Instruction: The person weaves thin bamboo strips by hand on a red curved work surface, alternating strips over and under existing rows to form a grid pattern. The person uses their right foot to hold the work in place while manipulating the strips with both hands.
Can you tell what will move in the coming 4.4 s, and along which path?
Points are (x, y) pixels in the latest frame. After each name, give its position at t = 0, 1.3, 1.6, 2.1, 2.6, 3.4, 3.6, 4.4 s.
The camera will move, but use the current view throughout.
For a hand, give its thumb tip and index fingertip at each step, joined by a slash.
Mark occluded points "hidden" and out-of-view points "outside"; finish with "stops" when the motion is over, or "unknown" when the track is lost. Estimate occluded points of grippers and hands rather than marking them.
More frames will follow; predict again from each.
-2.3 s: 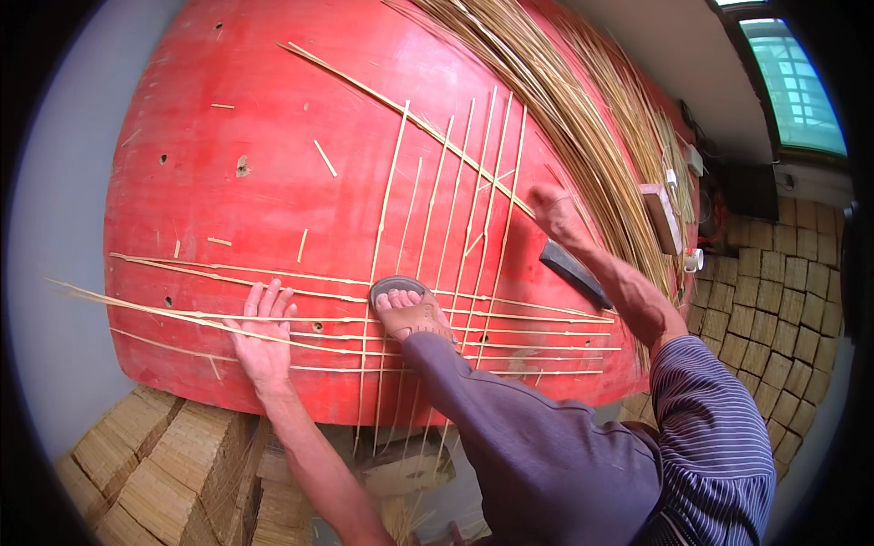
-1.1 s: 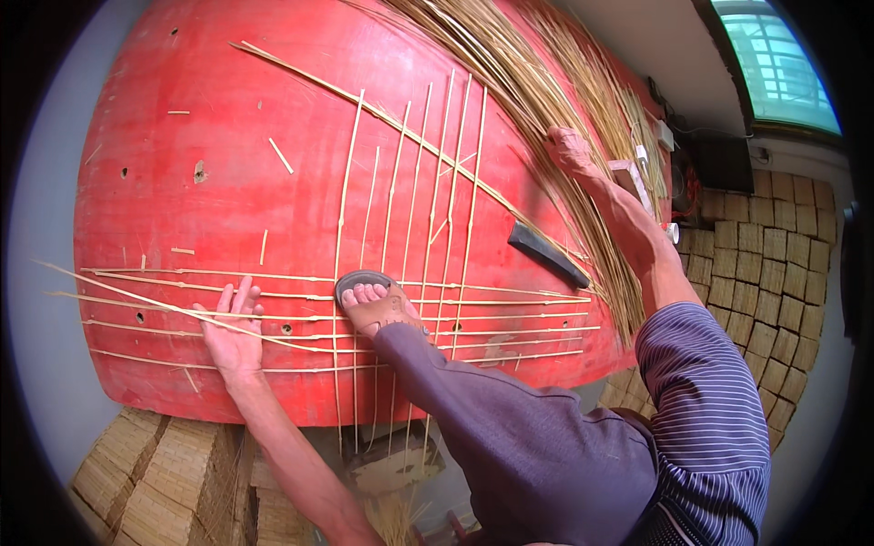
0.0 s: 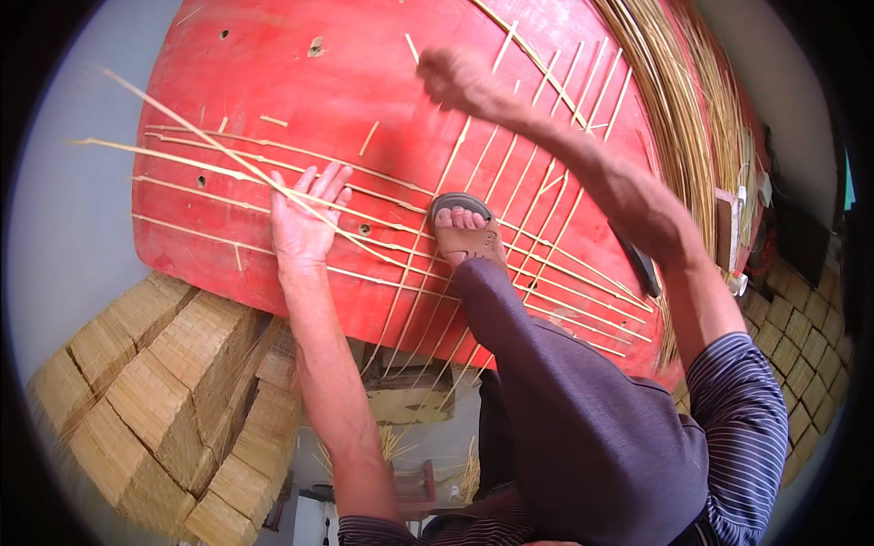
thin bamboo strip: hidden (359, 158) (383, 165) (390, 164) (386, 172) (374, 223) (371, 229) (371, 242)
left hand: (272, 171)/(317, 167) (287, 248)/(288, 238) (294, 317)/(297, 307) (302, 348)/(304, 334) (313, 343)/(320, 333) (382, 293)/(370, 282) (384, 286)/(366, 276) (390, 268)/(378, 261)
right hand: (425, 81)/(421, 80) (432, 103)/(444, 96) (417, 107)/(427, 98) (414, 116)/(416, 97) (411, 115)/(414, 97) (421, 153)/(427, 143) (419, 154)/(422, 144) (416, 172)/(414, 167)

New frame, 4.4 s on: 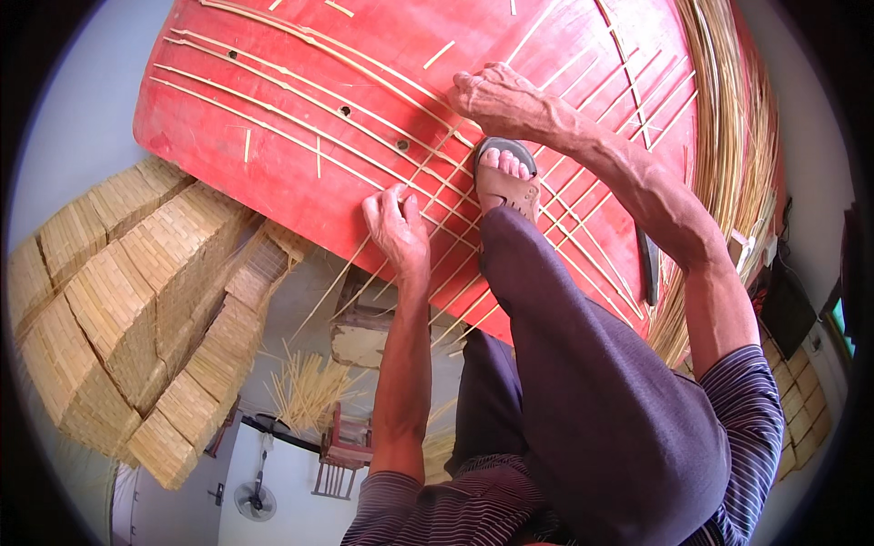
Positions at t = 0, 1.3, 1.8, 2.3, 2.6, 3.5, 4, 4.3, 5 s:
thin bamboo strip: (440, 147) (498, 102) stops
thin bamboo strip: (425, 111) (425, 111) (404, 96) (379, 110) (416, 111) (413, 110) (410, 110) (413, 109) (408, 115)
thin bamboo strip: (402, 156) (402, 156) (402, 156) (385, 146) (401, 150) (395, 149) (389, 150) (390, 150) (385, 155)
thin bamboo strip: (378, 186) (366, 182) (359, 174) (377, 173) (398, 177) (394, 176) (392, 174) (397, 174) (406, 175)
left hand: (413, 197)/(401, 186) (347, 177)/(337, 177) (333, 140)/(333, 132) (322, 123)/(326, 106) (303, 110)/(312, 71) (190, 120)/(250, 65) (195, 114)/(255, 67) (195, 113)/(258, 63) (246, 97)/(283, 61)
right hand: (470, 106)/(470, 101) (420, 108)/(429, 99) (420, 108)/(419, 108) (403, 117)/(407, 113) (481, 121)/(480, 103) (717, 172)/(721, 179) (726, 172)/(728, 176) (711, 154)/(710, 153) (512, 17)/(511, 15)

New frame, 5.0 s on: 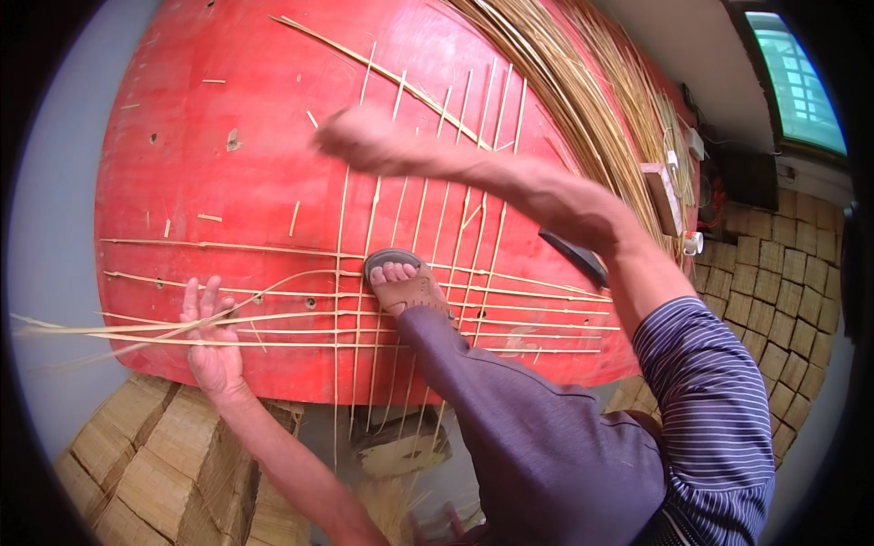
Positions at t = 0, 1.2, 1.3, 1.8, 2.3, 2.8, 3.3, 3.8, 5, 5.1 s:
thin bamboo strip: hidden (282, 246) (283, 243) (286, 242) (273, 282) (290, 298) (275, 349) (271, 375) (280, 338) (279, 339)
left hand: (182, 324)/(194, 280) (269, 379)/(270, 366) (271, 376)/(273, 364) (270, 379)/(277, 368) (294, 350)/(285, 343) (319, 351)/(312, 345) (304, 367)/(289, 367) (311, 398)/(302, 400) (327, 357)/(312, 349) (328, 357)/(313, 348)
right hand: (325, 153)/(325, 150) (310, 163)/(309, 150) (313, 161)/(313, 144) (313, 164)/(313, 140) (316, 156)/(314, 135) (338, 157)/(335, 137) (328, 239)/(325, 235) (324, 243)/(321, 237) (324, 239)/(333, 231) (324, 239)/(333, 231)

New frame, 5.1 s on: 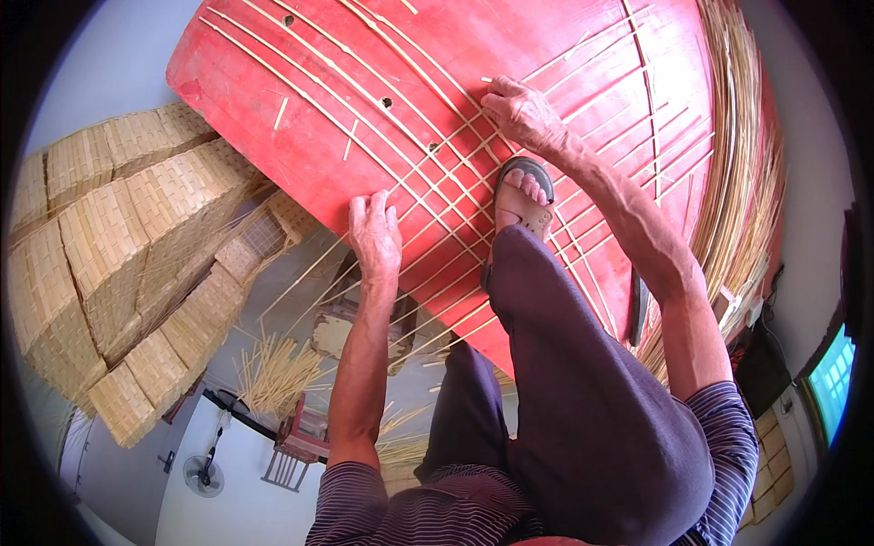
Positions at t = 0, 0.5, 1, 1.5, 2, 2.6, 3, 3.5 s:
thin bamboo strip: (437, 147) (444, 147) (457, 141) (453, 144) (459, 148) (431, 180) stops
thin bamboo strip: (393, 173) (393, 173) (393, 173) (393, 173) (393, 173) (393, 173) (393, 173) (370, 161)
left hand: (392, 210)/(386, 192) (405, 202)/(399, 182) (414, 202)/(421, 188) (413, 201)/(419, 188) (413, 203)/(420, 187) (445, 183)/(434, 169) (424, 180)/(417, 169) (366, 123)/(361, 127)
right hand: (486, 109)/(498, 110) (500, 113)/(507, 112) (511, 130)/(518, 126) (510, 126)/(509, 121) (508, 125)/(512, 119) (563, 244)/(563, 249) (550, 235)/(553, 240) (493, 133)/(496, 131)

